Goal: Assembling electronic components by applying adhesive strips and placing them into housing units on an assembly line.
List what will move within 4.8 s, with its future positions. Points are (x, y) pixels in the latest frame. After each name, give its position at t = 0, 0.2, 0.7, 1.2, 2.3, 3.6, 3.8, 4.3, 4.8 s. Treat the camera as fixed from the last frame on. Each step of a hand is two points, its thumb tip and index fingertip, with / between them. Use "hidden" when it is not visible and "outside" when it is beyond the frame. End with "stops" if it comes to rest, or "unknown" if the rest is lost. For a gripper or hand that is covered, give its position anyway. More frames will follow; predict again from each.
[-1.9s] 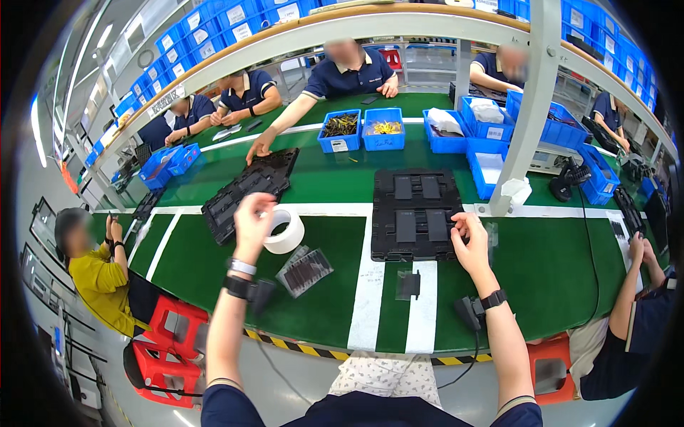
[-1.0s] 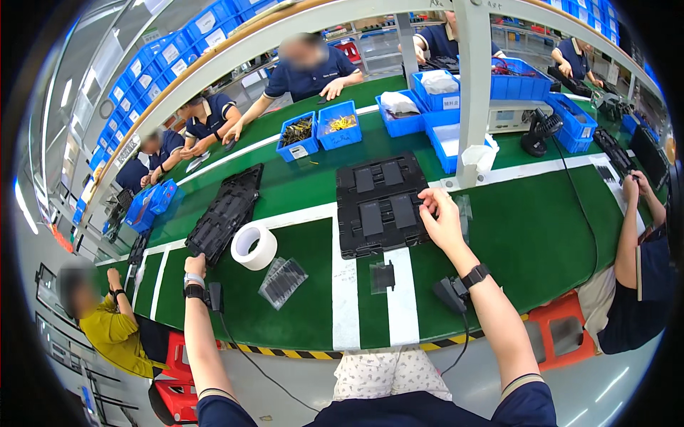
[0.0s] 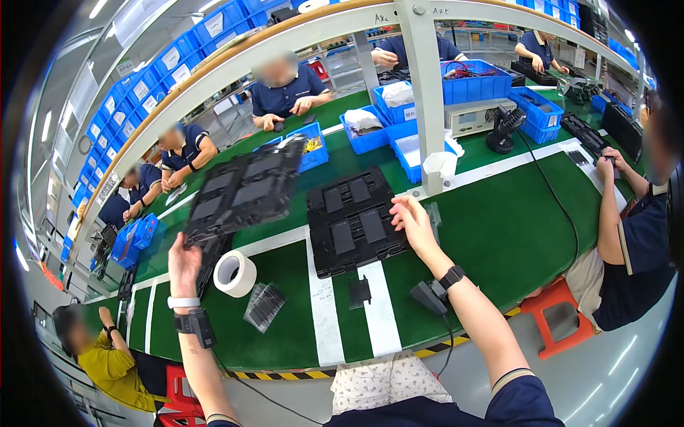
black plastic battery tray: (242, 190) (309, 220) (353, 215) (354, 217) (345, 217) stops
flat black phone battery: (264, 165) (339, 201) (376, 208) (373, 220) (379, 223) (365, 230) (345, 265) (356, 267) (356, 270)
left hand: (177, 233)/(182, 230) (222, 219)/(235, 217) (272, 223)/(278, 222) (331, 261)/(320, 236) (334, 266)/(329, 251) (342, 259)/(353, 254) (337, 258)/(344, 252) (345, 267)/(342, 254) (344, 265)/(343, 259)
right hand: (397, 205)/(392, 200) (413, 192)/(394, 193) (406, 199)/(405, 187) (402, 223)/(411, 208) (386, 238)/(386, 225) (374, 246)/(373, 233) (362, 283)/(361, 269) (364, 259)/(360, 248) (362, 262)/(363, 256)

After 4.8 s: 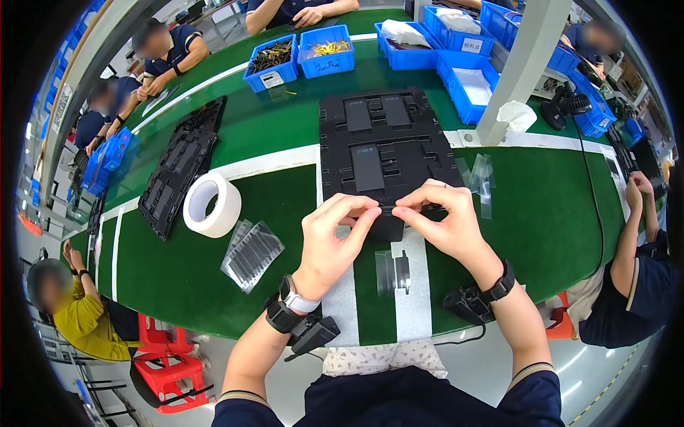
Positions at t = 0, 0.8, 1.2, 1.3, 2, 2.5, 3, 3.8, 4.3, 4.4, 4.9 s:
flat black phone battery: (387, 222) (387, 224) (388, 223) (388, 224) (399, 217) (407, 227) (419, 230) (446, 284) stops
left hand: (372, 213)/(371, 204) (379, 218)/(379, 204) (375, 216)/(376, 206) (375, 215)/(377, 207) (393, 232)/(403, 224) (397, 239)/(412, 237) (399, 245)/(406, 249) (399, 286)/(401, 268) unknown
right hand: (398, 214)/(401, 205) (396, 218)/(400, 207) (400, 213)/(403, 208) (399, 213)/(401, 209) (409, 211)/(405, 178) (436, 204)/(413, 190) (448, 221)/(425, 179) (443, 301)/(438, 283) (427, 300)/(434, 288) (427, 300)/(434, 288) (434, 305)/(437, 287)

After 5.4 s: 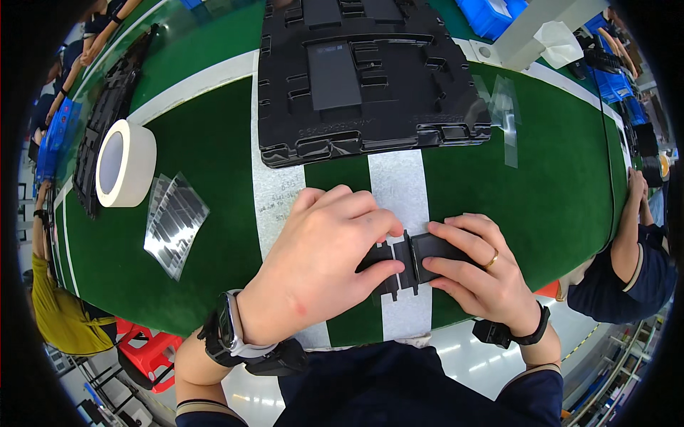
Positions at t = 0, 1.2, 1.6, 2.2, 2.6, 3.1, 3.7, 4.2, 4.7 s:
flat black phone battery: (446, 255) (446, 259) (445, 259) (376, 193) (379, 189) (394, 224) (399, 206) (395, 219) (391, 206)
clear film with black adhesive strips: (393, 266) hidden (399, 264) (379, 141) (394, 135) (402, 143) (420, 136) (421, 143) (410, 152)
right hand: (435, 285)/(434, 262) (436, 286)/(433, 270) (442, 281)/(435, 260) (409, 178)/(406, 152) (418, 175)/(418, 157) (413, 188)/(420, 193) (394, 208)/(422, 216) (398, 214)/(386, 189) (392, 207)/(387, 186)

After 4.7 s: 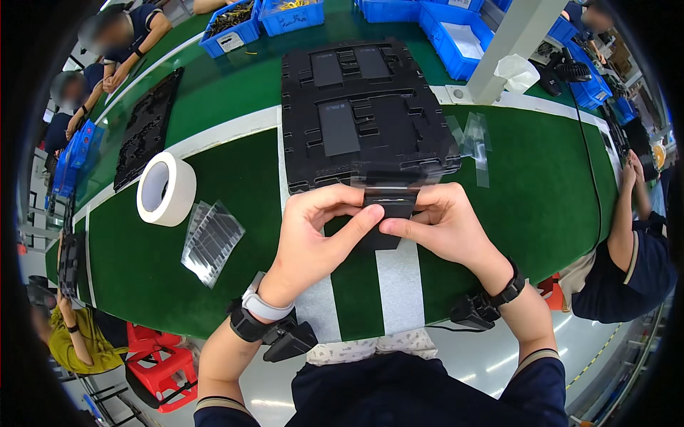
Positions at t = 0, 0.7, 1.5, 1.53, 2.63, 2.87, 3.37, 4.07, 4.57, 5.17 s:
flat black phone battery: (385, 222) (376, 205) (378, 214) (377, 214) (369, 222) (389, 217) (391, 197) (385, 226) (387, 176) (395, 121)
clear film with black adhesive strips: (395, 181) (375, 265) (375, 265) (375, 265) (375, 265) (375, 265) (375, 265) (375, 265) (375, 265) (375, 255)
left hand: (375, 210)/(373, 202) (375, 205)/(368, 188) (388, 221)/(396, 229) (387, 220)/(395, 229) (376, 227)/(366, 238) (378, 211)/(389, 232) (382, 208)/(396, 208) (367, 205)/(371, 203) (350, 177)/(349, 156) (374, 244)/(381, 228)
right hand: (386, 223)/(382, 209) (394, 221)/(392, 186) (400, 208)/(393, 172) (399, 207)/(393, 172) (414, 222)/(399, 203) (407, 219)/(400, 201) (407, 198)/(401, 154) (398, 210)/(387, 159) (401, 203)/(410, 137) (419, 145)/(420, 131)

